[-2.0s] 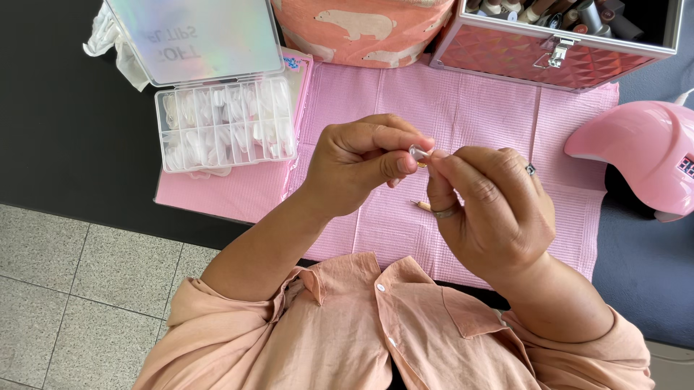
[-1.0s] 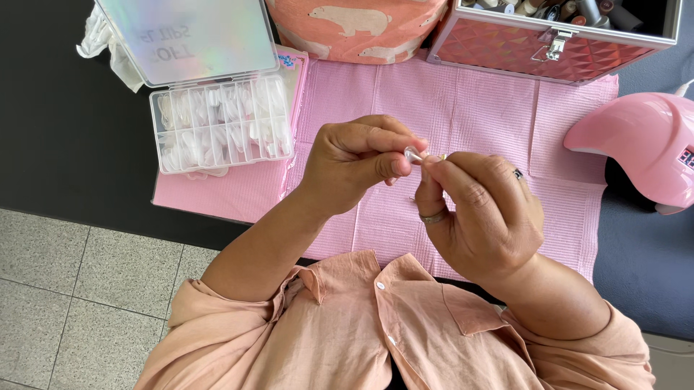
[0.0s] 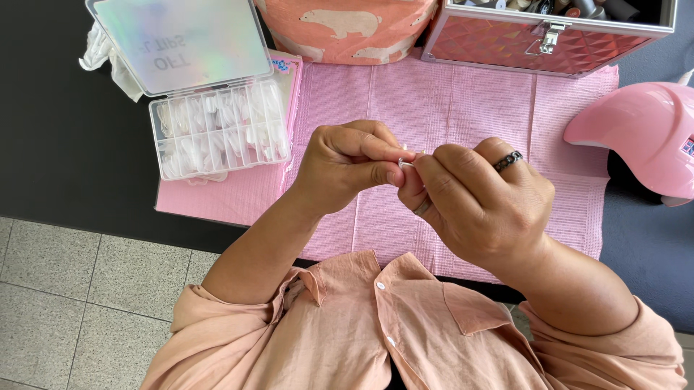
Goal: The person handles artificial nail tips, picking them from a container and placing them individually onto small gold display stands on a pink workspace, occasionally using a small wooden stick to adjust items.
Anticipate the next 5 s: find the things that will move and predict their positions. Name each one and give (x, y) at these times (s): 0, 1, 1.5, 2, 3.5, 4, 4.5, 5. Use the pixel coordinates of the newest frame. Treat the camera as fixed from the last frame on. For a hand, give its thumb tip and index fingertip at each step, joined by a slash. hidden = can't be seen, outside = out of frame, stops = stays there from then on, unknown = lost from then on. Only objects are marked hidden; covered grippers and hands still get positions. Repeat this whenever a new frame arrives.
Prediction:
thin wooden cuticle stick: (409, 165) (408, 164) (408, 168) (405, 180) hidden hidden (451, 204) (449, 227)
translucent artificial nail tip: (401, 164) (397, 164) (400, 167) (396, 173) (327, 149) (342, 152) (423, 175) hidden
left hand: (400, 178)/(405, 156) (398, 178)/(404, 156) (399, 182)/(405, 160) (393, 183)/(403, 164) (324, 153)/(340, 142) (342, 165)/(348, 140) (431, 194)/(431, 165) (406, 198)/(409, 192)
right hand: (404, 160)/(418, 167) (411, 175)/(422, 158) (406, 166)/(421, 172) (405, 181)/(415, 175) (380, 203)/(386, 205) (398, 203)/(385, 193) (424, 190)/(428, 176) (450, 229)/(449, 217)

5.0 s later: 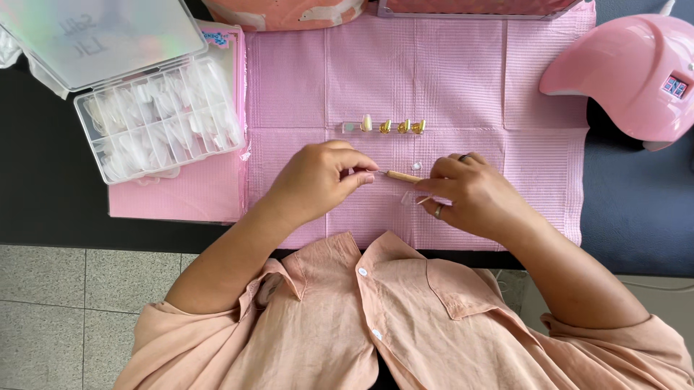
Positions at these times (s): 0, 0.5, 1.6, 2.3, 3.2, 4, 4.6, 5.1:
thin wooden cuticle stick: (423, 200) (426, 204) (442, 227) (446, 205) (416, 148) (415, 148) (414, 148) (425, 161)
translucent artificial nail tip: hidden hidden (394, 188) (395, 175) (385, 127) stops
left hand: (372, 176)/(374, 169) (380, 185)/(384, 178) (391, 200)/(397, 176) (393, 188)/(398, 161) (380, 140)/(379, 121) stops
right hand: (424, 203)/(421, 190) (411, 201)/(408, 197) (406, 194)/(401, 193) (402, 182)/(405, 173) (389, 131)/(398, 122) (389, 129)/(398, 121) (390, 129)/(398, 122) (399, 139)/(398, 131)

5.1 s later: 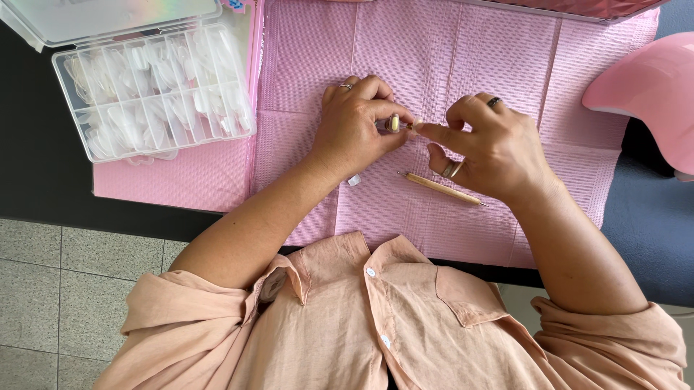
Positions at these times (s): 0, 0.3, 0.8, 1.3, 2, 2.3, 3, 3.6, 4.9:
thin wooden cuticle stick: (457, 169) (461, 161) (535, 166) (473, 213) (434, 224) (456, 237) (482, 258) (513, 283) (481, 257)
translucent artificial nail tip: hidden hidden hidden (321, 169) (356, 191) (378, 205) (383, 224) (383, 229) (392, 207)
left hand: (408, 136)/(408, 124) (410, 137)/(409, 122) (410, 149)/(408, 94) (318, 162)/(330, 153) (333, 161)/(336, 156) (375, 184)/(383, 159) (396, 225)/(402, 189) (386, 228)/(392, 205) (390, 212)/(395, 167)
right hand: (430, 141)/(430, 133) (441, 137)/(432, 129) (502, 135)/(497, 131) (448, 198)/(452, 185) (393, 198)/(397, 190) (381, 197)/(384, 177) (470, 243)/(448, 203) (428, 211)/(430, 208) (415, 203)/(418, 194)

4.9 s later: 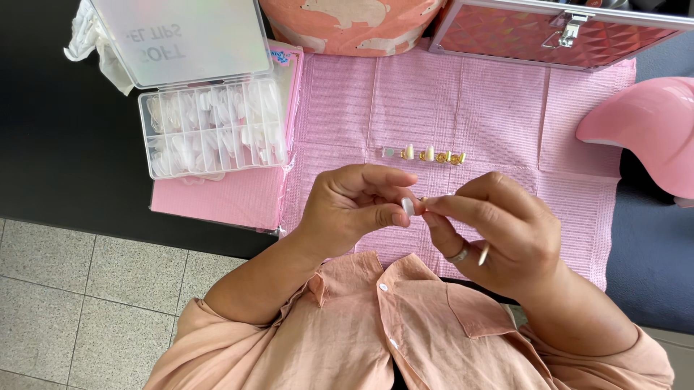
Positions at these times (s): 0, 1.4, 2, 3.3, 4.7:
thin wooden cuticle stick: (484, 253) (449, 270) (465, 274) (480, 215) (422, 212)
translucent artificial nail tip: (408, 206) (411, 211) hidden (415, 219) (416, 216)
left hand: (406, 220)/(409, 183) (409, 226)/(406, 212) (409, 230)/(404, 218) (415, 229)/(421, 206) (416, 228)/(413, 209)
right hand: (427, 210)/(429, 202) (417, 217)/(416, 212) (418, 219)/(422, 212) (479, 214)/(460, 216) (431, 208)/(427, 216)

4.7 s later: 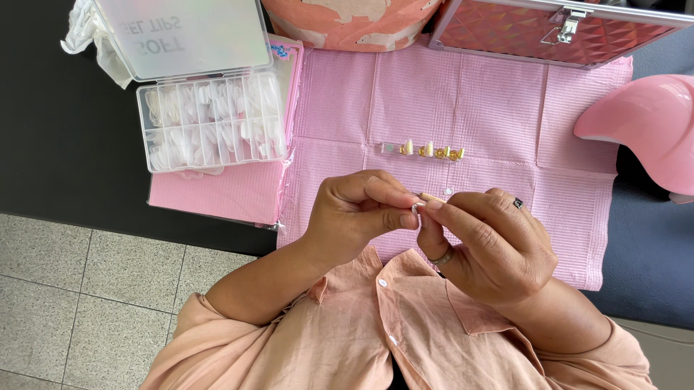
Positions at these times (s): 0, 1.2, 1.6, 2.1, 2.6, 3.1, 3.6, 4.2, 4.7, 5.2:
thin wooden cuticle stick: (423, 204) (419, 203) (417, 203) (428, 203) (425, 203) (424, 193) (423, 200) (422, 195) (424, 205) (416, 241)
translucent artificial nail tip: (416, 209) (415, 208) (413, 205) (418, 205) (418, 205) (415, 201) (414, 202) (416, 196) (418, 205) (392, 180)
left hand: (416, 222)/(414, 203) (412, 220)/(410, 204) (410, 216)/(411, 203) (415, 216)/(412, 202) (415, 216)/(412, 202) (410, 213)/(411, 198) (411, 212)/(407, 199) (410, 210)/(411, 193) (414, 214)/(413, 201) (387, 182)/(392, 169)
right hand: (432, 200)/(428, 208) (424, 207)/(431, 206) (423, 203)/(429, 201) (432, 212)/(444, 206) (431, 206)/(440, 205) (428, 195)/(436, 201) (428, 201)/(437, 200) (420, 194)/(433, 194) (422, 210)/(436, 202) (419, 238)/(423, 245)

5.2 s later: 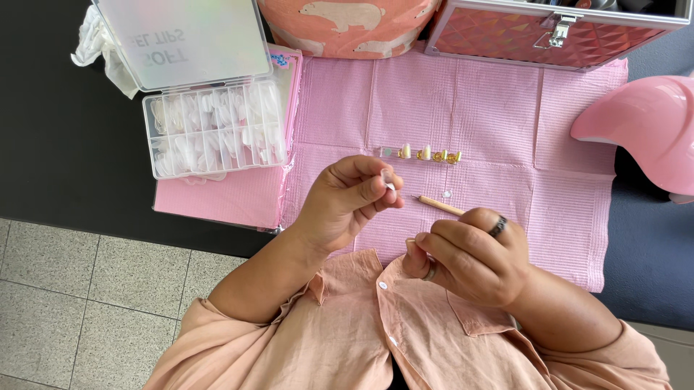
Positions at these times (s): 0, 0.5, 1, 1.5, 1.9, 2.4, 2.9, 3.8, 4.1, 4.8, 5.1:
thin wooden cuticle stick: (411, 239) (394, 195) (402, 208) (372, 220) (486, 174) (502, 165) (466, 156) (462, 157) (463, 156) (472, 144) (470, 125)
translucent artificial nail tip: (427, 152) (427, 152) (427, 152) (427, 152) (427, 152) (427, 152) (427, 152) (427, 152) (427, 152) (425, 136) (425, 118)
translucent artificial nail tip: (388, 181) (393, 190) (386, 187) (347, 157) (438, 153) (477, 153) (450, 155) (451, 157) (452, 157) (444, 138) (445, 121)
clear display strip with gold nail stands: (421, 155) (421, 155) (421, 155) (421, 155) (421, 155) (421, 155) (421, 155) (421, 155) (421, 155) (422, 139) (424, 123)
left hand: (384, 183)/(389, 170) (390, 194)/(395, 175) (385, 194)/(388, 174) (340, 156)/(342, 147) (432, 155)/(439, 119) (477, 155)/(479, 116) (433, 168)/(432, 142) (431, 162)/(431, 151) (428, 168)/(430, 148) (391, 146)/(393, 136) (392, 131)/(394, 120)
right hand: (414, 237)/(418, 243) (408, 190)/(402, 196) (398, 187)/(394, 193) (380, 219)/(385, 218) (452, 175)/(461, 152) (473, 158)/(486, 146) (444, 160)/(454, 149) (443, 159)/(449, 149) (442, 162)/(451, 148) (456, 153)/(466, 138) (455, 135)/(463, 123)

